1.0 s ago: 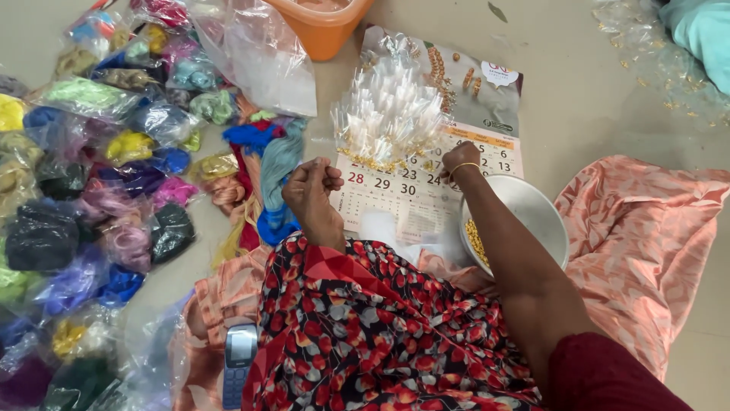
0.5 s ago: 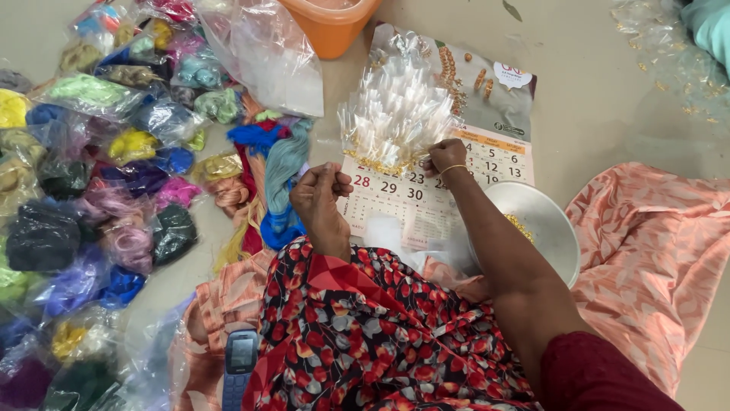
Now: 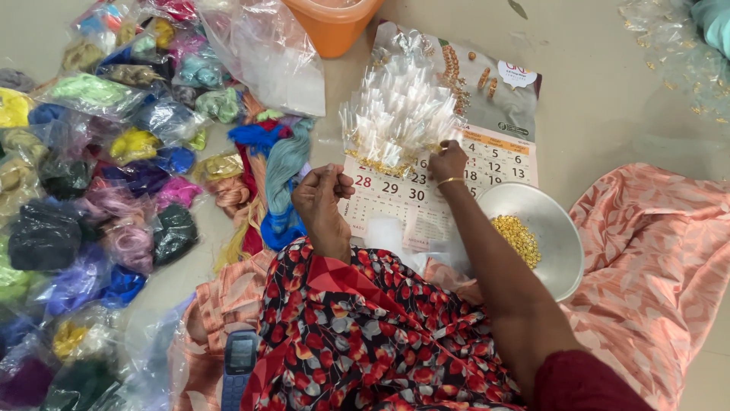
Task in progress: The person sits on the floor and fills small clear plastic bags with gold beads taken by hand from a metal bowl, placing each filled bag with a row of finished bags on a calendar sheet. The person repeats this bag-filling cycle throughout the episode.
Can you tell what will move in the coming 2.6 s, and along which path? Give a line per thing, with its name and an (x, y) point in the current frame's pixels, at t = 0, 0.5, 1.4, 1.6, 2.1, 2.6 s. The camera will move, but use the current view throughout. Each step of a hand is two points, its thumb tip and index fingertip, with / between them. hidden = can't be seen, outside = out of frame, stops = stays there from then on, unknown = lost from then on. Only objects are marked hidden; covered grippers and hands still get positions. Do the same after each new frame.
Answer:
small clear bag of gold beads: (439, 139) (459, 145) stops
small empty clear plastic bag: hidden hidden hidden hidden (479, 262) (440, 257)
left hand: (331, 166)/(339, 168) (338, 168)/(347, 172) (337, 164)/(345, 168) (354, 166)/(360, 171) (462, 267)/(473, 248) (431, 255)/(431, 259)
right hand: (432, 155)/(438, 145) (380, 175)/(428, 141) (378, 182)/(377, 169) (418, 198)/(416, 191) (490, 332)/(492, 325) (480, 308)/(475, 297)

